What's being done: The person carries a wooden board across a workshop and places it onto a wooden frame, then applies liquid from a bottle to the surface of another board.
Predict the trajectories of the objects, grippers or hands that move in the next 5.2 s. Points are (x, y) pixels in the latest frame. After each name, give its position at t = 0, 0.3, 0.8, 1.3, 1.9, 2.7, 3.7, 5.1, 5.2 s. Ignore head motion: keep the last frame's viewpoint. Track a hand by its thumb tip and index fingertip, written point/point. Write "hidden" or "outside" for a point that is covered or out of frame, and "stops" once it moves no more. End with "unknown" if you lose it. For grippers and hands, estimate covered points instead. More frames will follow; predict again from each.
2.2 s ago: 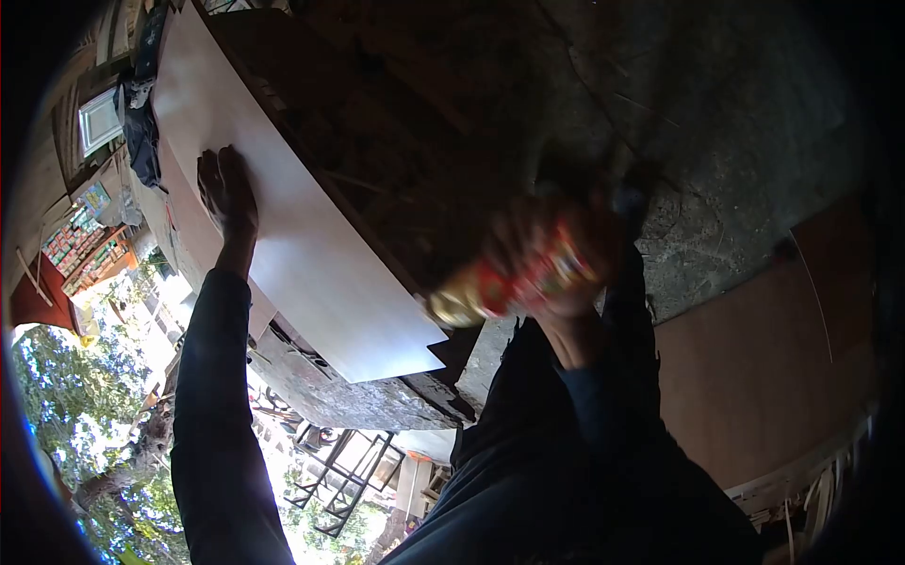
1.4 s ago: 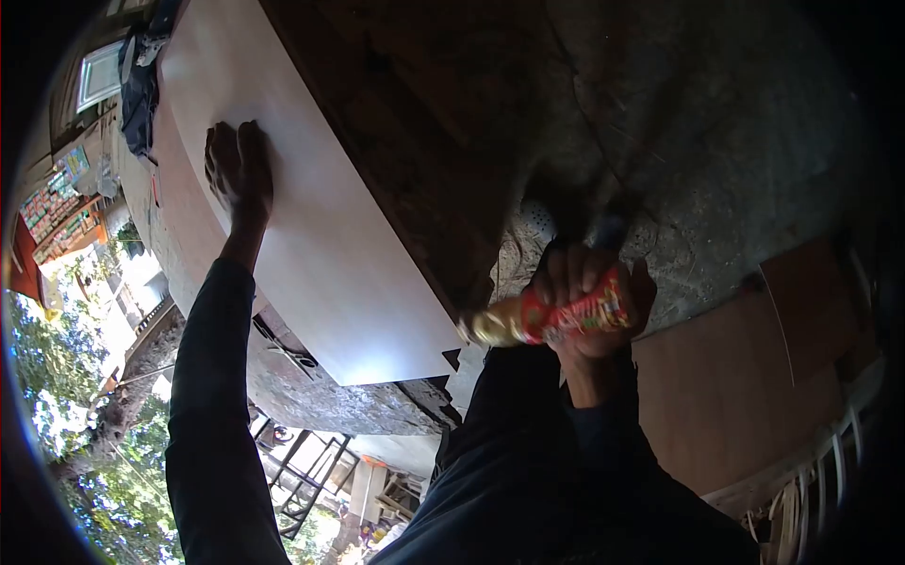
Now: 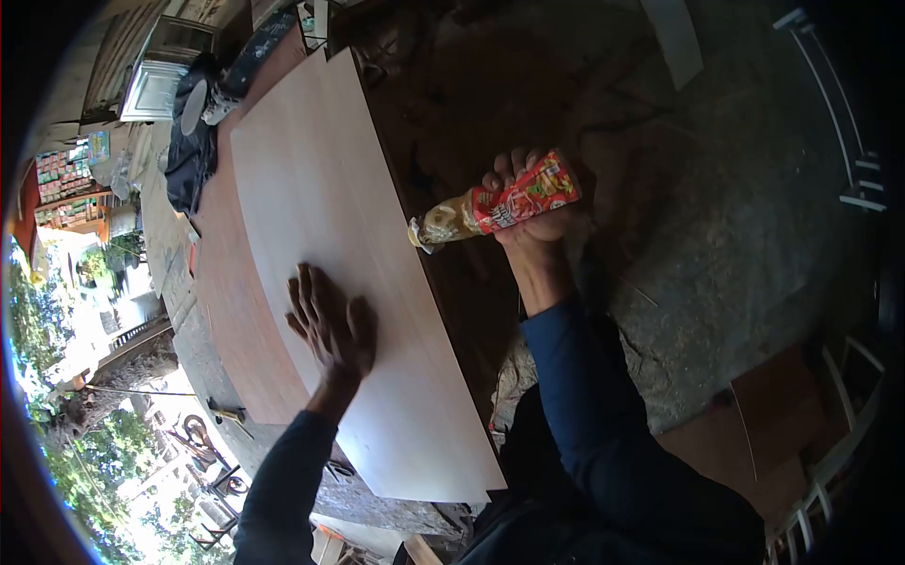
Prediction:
plastic bottle with red label: (498, 206) (473, 145) (497, 195) (481, 151) (467, 111) (426, 42) (496, 208) (726, 347) (724, 340)
pale wooden board with notched corners: (353, 275) (353, 275) (353, 275) (353, 275) (353, 275) (353, 275) (348, 284) (345, 384) (351, 386)
left hand: (356, 297)/(312, 267) (357, 293)/(313, 258) (362, 294)/(322, 255) (360, 296)/(323, 259) (361, 295)/(317, 255) (359, 288)/(310, 252) (354, 302)/(308, 269) (453, 419)/(392, 404) (450, 409)/(389, 397)
right hand: (565, 158)/(534, 161) (528, 124)/(515, 120) (568, 171)/(541, 182) (563, 154)/(525, 143) (536, 96)/(500, 91) (485, 4)/(455, 1) (557, 175)/(534, 172) (765, 316)/(753, 321) (765, 311)/(754, 315)

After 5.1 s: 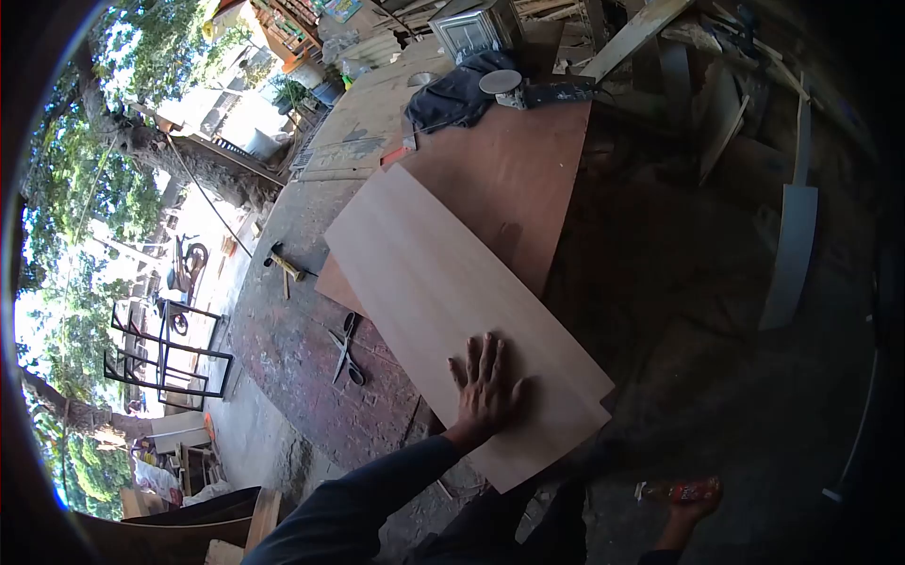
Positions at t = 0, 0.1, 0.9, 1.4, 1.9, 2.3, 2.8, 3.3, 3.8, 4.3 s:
plastic bottle with red label: (682, 492) (684, 482) (708, 390) (750, 340) (681, 281) (675, 287) (675, 301) (674, 284) (677, 280) (667, 348)
pale wooden board with notched corners: (450, 318) (453, 323) (485, 307) (499, 298) (509, 293) (516, 296) stops
left hand: (523, 382)/(500, 342) (525, 375)/(500, 338) (552, 292)/(524, 255) (541, 285)/(530, 243) (542, 285)/(532, 242) unknown
right hand: (720, 484)/(710, 482) (724, 477)/(714, 474) (714, 388)/(736, 369) (797, 350)/(773, 318) (723, 279)/(710, 273) (714, 286)/(702, 279) (709, 294)/(698, 287) (706, 289)/(696, 283) (708, 287)/(697, 281) (703, 349)/(691, 346)

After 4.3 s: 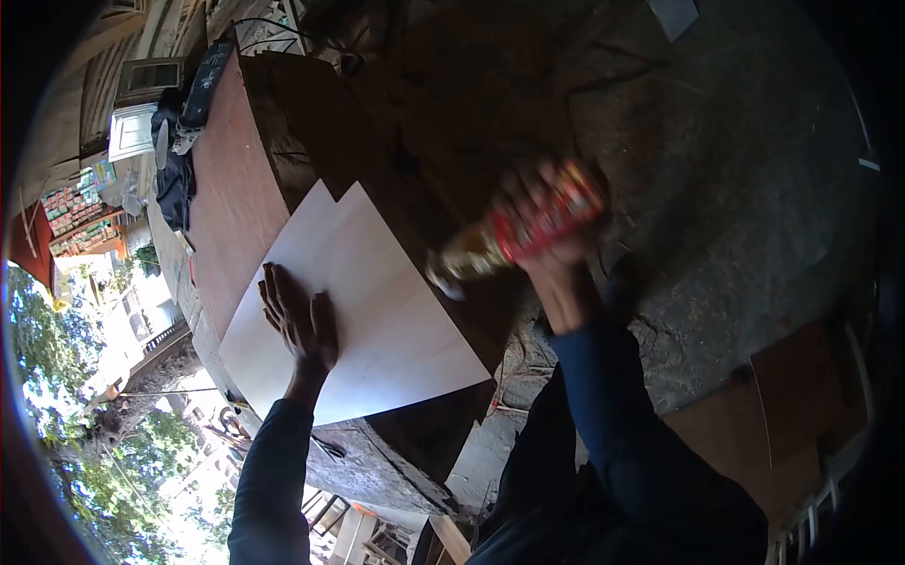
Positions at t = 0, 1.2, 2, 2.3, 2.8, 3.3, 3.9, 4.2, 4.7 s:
plastic bottle with red label: (519, 232) (572, 320) (573, 307) (582, 318) (516, 220) (563, 319) (436, 121) (431, 112) (500, 209)
right hand: (591, 171)/(559, 194) (652, 253)/(616, 286) (644, 242)/(609, 280) (642, 245)/(606, 274) (584, 167)/(551, 184) (645, 224)/(605, 279) (495, 62)/(464, 75) (496, 47)/(455, 63) (567, 127)/(528, 152)

